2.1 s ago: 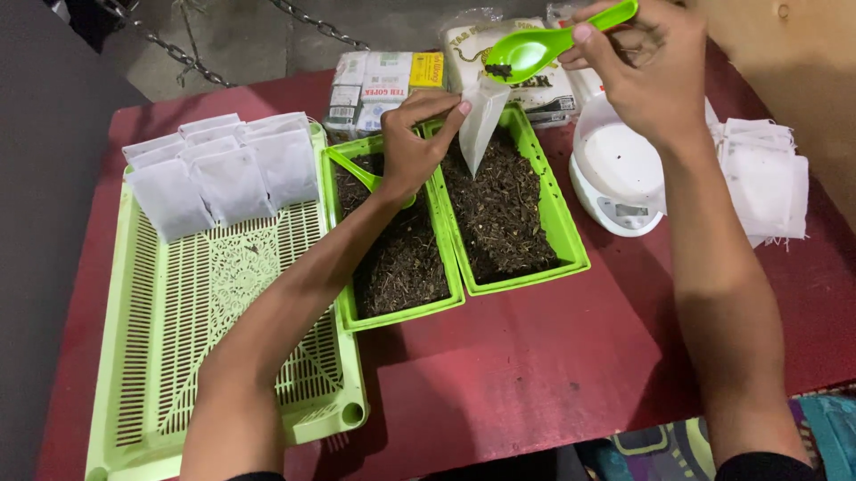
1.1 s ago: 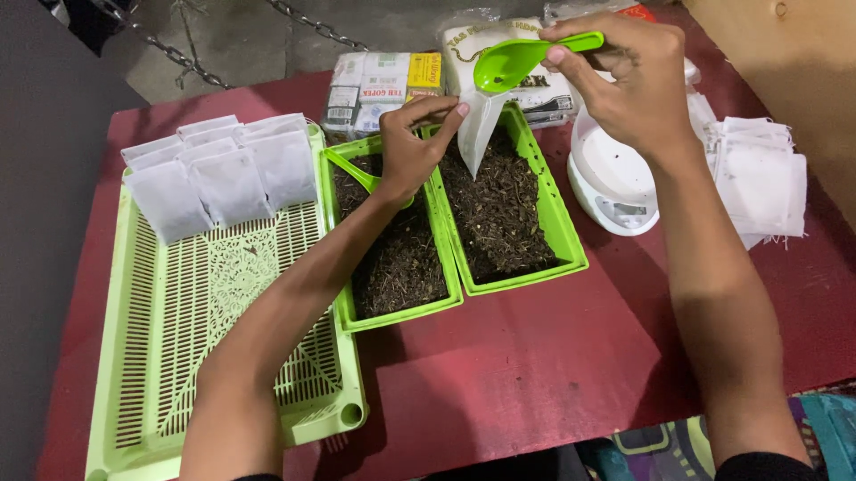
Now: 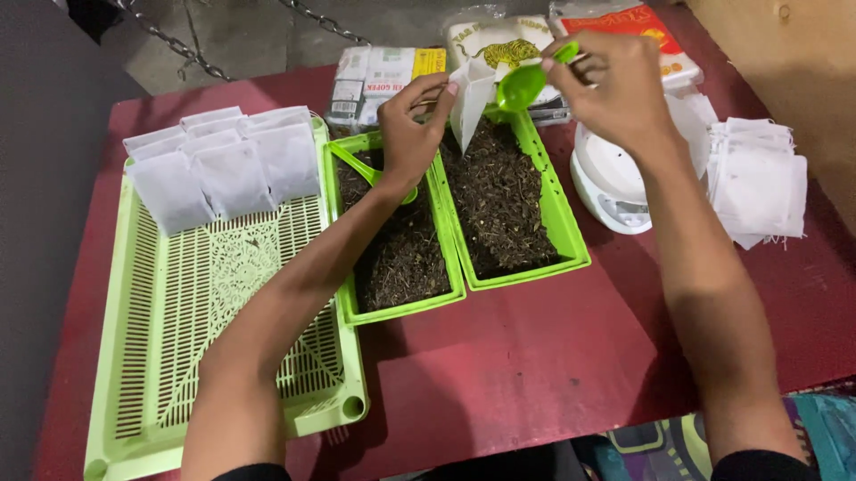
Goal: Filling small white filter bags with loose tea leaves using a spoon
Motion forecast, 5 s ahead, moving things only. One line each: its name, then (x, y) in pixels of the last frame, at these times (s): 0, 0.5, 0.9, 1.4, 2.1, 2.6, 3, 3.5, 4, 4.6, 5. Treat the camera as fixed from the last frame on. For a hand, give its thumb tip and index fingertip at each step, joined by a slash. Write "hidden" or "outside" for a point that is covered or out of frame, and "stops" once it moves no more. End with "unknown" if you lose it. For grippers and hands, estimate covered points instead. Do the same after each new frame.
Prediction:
green plastic spoon: (531, 79) (526, 105) (522, 113) (521, 115) (523, 114) (523, 117) (526, 114) (530, 119) (536, 125) (535, 127) (551, 80)
left hand: (453, 92)/(450, 77) (456, 90)/(455, 76) (457, 94)/(457, 79) (458, 94)/(458, 82) (457, 96)/(455, 82) (457, 95)/(457, 82) (457, 95)/(459, 86) (459, 99)/(459, 85) (463, 99)/(458, 92) (463, 98)/(461, 88) (464, 98)/(463, 86)
right hand: (550, 63)/(542, 64) (536, 85)/(531, 86) (528, 92)/(543, 98) (529, 90)/(537, 101) (534, 89)/(544, 100) (535, 90)/(537, 95) (540, 85)/(542, 90) (540, 91)/(543, 99) (545, 93)/(544, 100) (544, 96)/(544, 99) (575, 49)/(574, 51)

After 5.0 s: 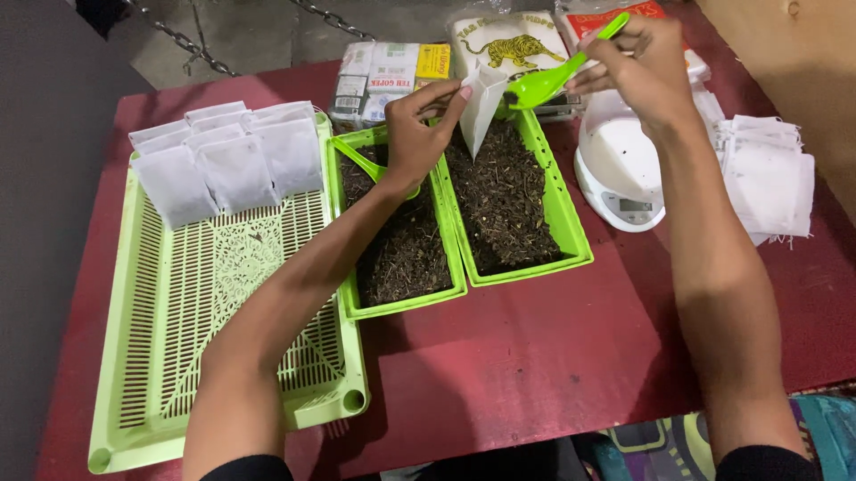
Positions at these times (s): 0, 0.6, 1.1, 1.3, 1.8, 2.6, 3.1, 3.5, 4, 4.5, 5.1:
green plastic spoon: (555, 76) (562, 45) (558, 44) (555, 45) (549, 49) (544, 49) (529, 53) (556, 97) (545, 183) (548, 153) (559, 133)
right hand: (579, 45)/(578, 47) (606, 2)/(618, 18) (602, 3)/(608, 13) (596, 6)/(607, 26) (579, 19)/(580, 28) (573, 24)/(571, 26) (552, 46)/(551, 40) (568, 53)/(605, 78) (521, 161)/(558, 154) (535, 137)/(567, 139) (552, 114)/(574, 118)

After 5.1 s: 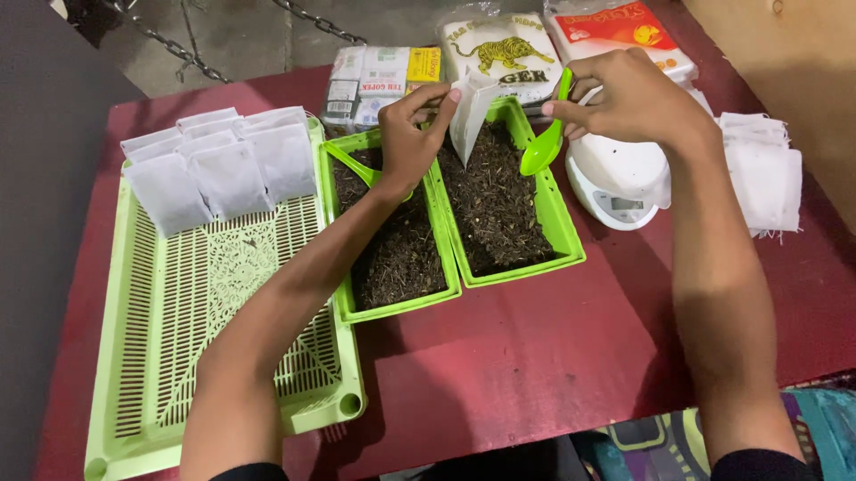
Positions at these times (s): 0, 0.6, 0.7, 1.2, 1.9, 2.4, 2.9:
green plastic spoon: (551, 135) (552, 129) (552, 130) (541, 135) (537, 131) (555, 96) (561, 59)
small white filter bag: (471, 116) (469, 114) (469, 113) (471, 115) (474, 119) (479, 116) (490, 123)
left hand: (457, 96)/(458, 87) (454, 96)/(452, 79) (453, 96)/(452, 79) (456, 98)/(458, 81) (463, 103)/(463, 87) (468, 102)/(466, 86) (482, 106)/(482, 90)
right hand: (543, 116)/(566, 120) (542, 110)/(564, 113) (542, 111)/(560, 113) (527, 119)/(570, 117) (538, 107)/(543, 109) (569, 62)/(570, 57) (594, 15)/(606, 10)

